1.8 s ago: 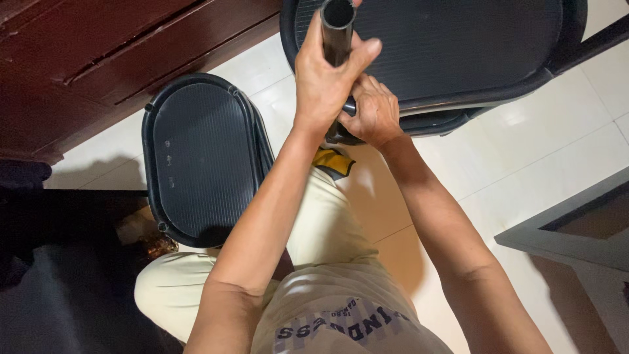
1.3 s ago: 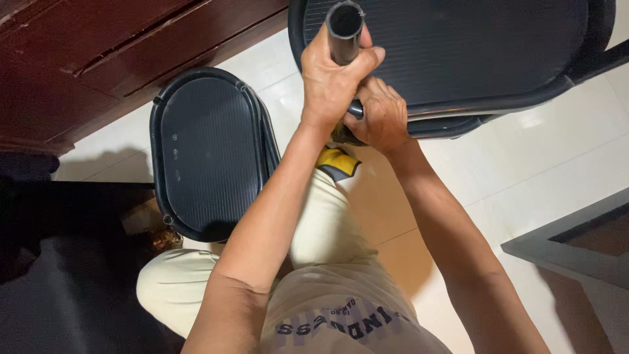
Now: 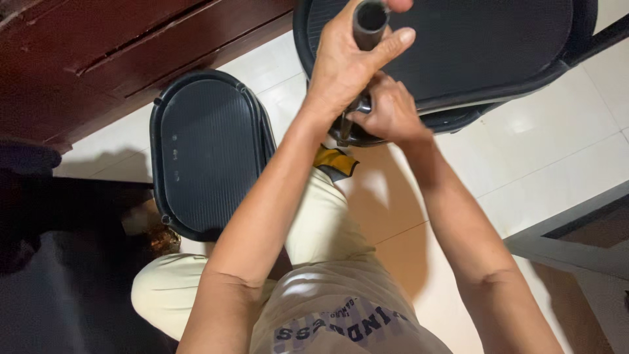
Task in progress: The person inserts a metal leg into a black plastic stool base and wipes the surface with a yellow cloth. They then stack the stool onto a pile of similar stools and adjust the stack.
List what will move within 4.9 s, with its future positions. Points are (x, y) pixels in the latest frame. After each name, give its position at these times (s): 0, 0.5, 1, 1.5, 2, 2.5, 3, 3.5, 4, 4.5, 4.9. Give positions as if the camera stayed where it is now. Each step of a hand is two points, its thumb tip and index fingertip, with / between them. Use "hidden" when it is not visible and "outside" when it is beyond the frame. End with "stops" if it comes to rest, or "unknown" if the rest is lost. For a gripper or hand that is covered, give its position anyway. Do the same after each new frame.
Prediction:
black tube leg: (366, 41) (362, 47) (361, 50) (358, 51) (350, 55) (351, 51) (355, 52) (356, 52) (358, 45) (341, 43) (341, 43)
left hand: (410, 38)/(402, 11) (397, 50)/(385, 45) (397, 57)/(382, 49) (397, 69)/(385, 21) (379, 94)/(384, 70) (392, 63)/(372, 21) (388, 54)/(380, 49) (390, 56)/(381, 49) (394, 59)/(386, 39) (330, 92)/(321, 67) (280, 173)/(281, 172)
right hand: (351, 118)/(359, 83) (342, 116)/(357, 85) (346, 118)/(356, 86) (348, 114)/(358, 89) (347, 118)/(359, 77) (352, 108)/(358, 84) (352, 105)/(359, 87) (351, 108)/(360, 86) (349, 110)/(359, 82) (345, 104)/(360, 85) (336, 96)/(352, 78)

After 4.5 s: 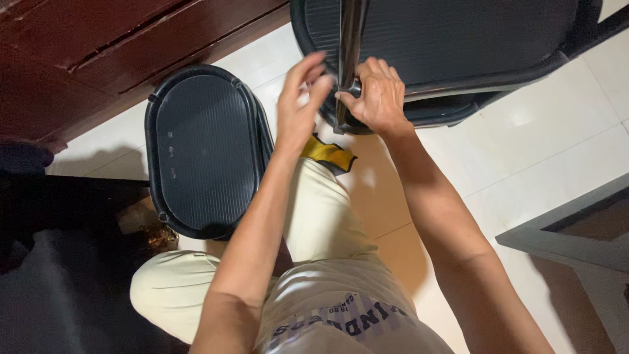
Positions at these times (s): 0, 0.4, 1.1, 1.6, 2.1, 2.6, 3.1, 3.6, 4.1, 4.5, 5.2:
black oval plastic tray: (204, 150) (204, 150) (203, 151) (200, 150) (198, 148) (195, 150) (192, 151) (188, 148) (188, 149) (188, 145) (169, 112)
left hand: (326, 83)/(316, 58) (276, 168)/(276, 167) (268, 199)/(272, 198) (248, 205)/(259, 204) (237, 211)/(247, 214) (234, 207)/(239, 205) (233, 206)/(234, 206) (217, 195)/(216, 196) (225, 201)/(222, 201) (222, 214)/(218, 213) (180, 236)/(173, 223)
right hand: (341, 96)/(356, 77) (332, 88)/(348, 69) (323, 77)/(339, 59) (325, 77)/(340, 59) (327, 76)/(340, 62) (327, 77)/(340, 63) (328, 77)/(344, 61) (330, 80)/(343, 64) (330, 81)/(344, 63) (331, 78)/(345, 62) (351, 65)/(357, 35)

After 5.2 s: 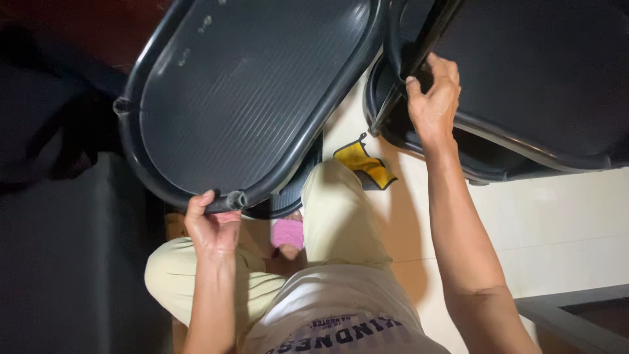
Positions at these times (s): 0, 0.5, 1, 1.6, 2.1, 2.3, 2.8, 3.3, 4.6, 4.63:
black oval plastic tray: (251, 79) (231, 55) (337, 29) outside outside outside outside outside outside outside
yellow and grey cloth: (365, 164) (365, 164) (365, 164) (365, 164) (365, 164) (365, 164) (375, 182) (371, 159) outside outside
left hand: (211, 198)/(207, 185) (188, 180)/(195, 155) (249, 106)/(241, 108) outside outside (472, 17)/(515, 14) (378, 195)/(380, 172) (386, 154)/(382, 146) (568, 9)/outside (568, 15)/outside
right hand: (413, 81)/(427, 55) (411, 91)/(426, 57) (515, 148)/(537, 64) outside outside outside outside outside (490, 142)/(505, 120) (489, 141)/(503, 120)

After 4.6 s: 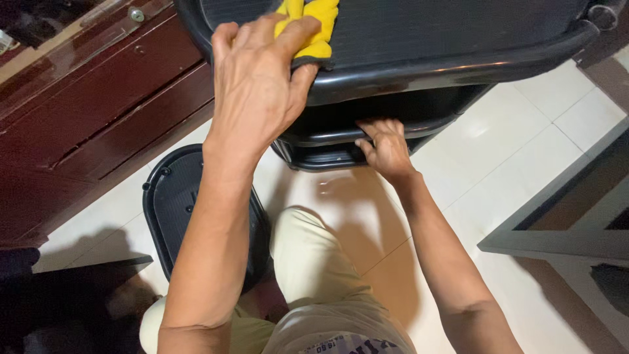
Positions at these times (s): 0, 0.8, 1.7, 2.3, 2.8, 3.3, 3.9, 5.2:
yellow and grey cloth: (310, 29) (307, 9) (532, 4) (622, 3) outside outside (526, 84) (370, 90)
left hand: (302, 64)/(306, 21) (288, 54)/(294, 26) unknown
right hand: (361, 145)/(363, 125) (496, 240)/(476, 229) (594, 78)/outside (596, 75)/outside (595, 80)/outside outside (618, 62)/outside (594, 54)/outside

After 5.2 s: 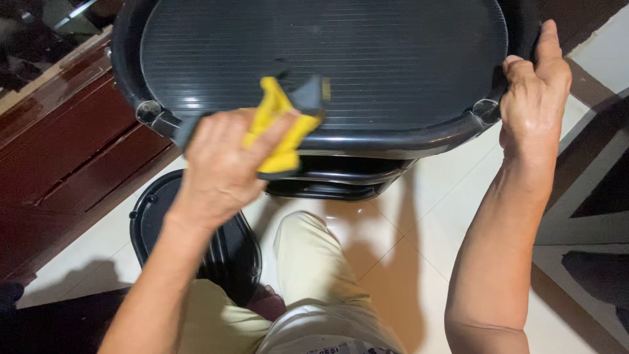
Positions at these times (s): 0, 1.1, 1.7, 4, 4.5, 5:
yellow and grey cloth: (280, 123) (237, 125) (214, 29) outside outside outside
left hand: (271, 148)/(292, 108) (243, 159)/(229, 115) (223, 64)/(204, 23) outside outside outside
right hand: (511, 69)/(546, 29) (320, 137)/(320, 115) (335, 141)/(339, 161) (344, 88)/(368, 41) stops

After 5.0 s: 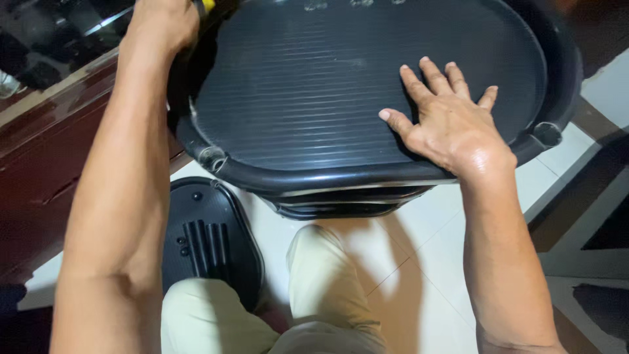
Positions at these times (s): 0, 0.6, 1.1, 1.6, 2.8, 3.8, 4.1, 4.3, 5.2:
black oval plastic tray: (366, 74) (366, 74) (366, 74) (366, 74) (366, 74) (390, 82) (380, 78) (383, 73) (358, 87)
yellow and grey cloth: (205, 7) (208, 32) (220, 78) (223, 83) (159, 138) hidden hidden hidden (283, 198)
left hand: (190, 12)/(190, 4) (184, 39)/(185, 33) (228, 110)/(193, 92) (225, 111)/(190, 95) (156, 164)/(152, 163) (215, 102)/(184, 47) (215, 100)/(188, 39) (217, 99)/(192, 38) (193, 93)/(182, 40)
right hand: (385, 115)/(410, 69) (383, 117)/(407, 71) (385, 113)/(413, 67) (234, 201)/(240, 161) (233, 196)/(238, 159) (236, 177)/(251, 131) (246, 173)/(257, 132) (253, 172)/(262, 131) (575, 150)/(617, 130)

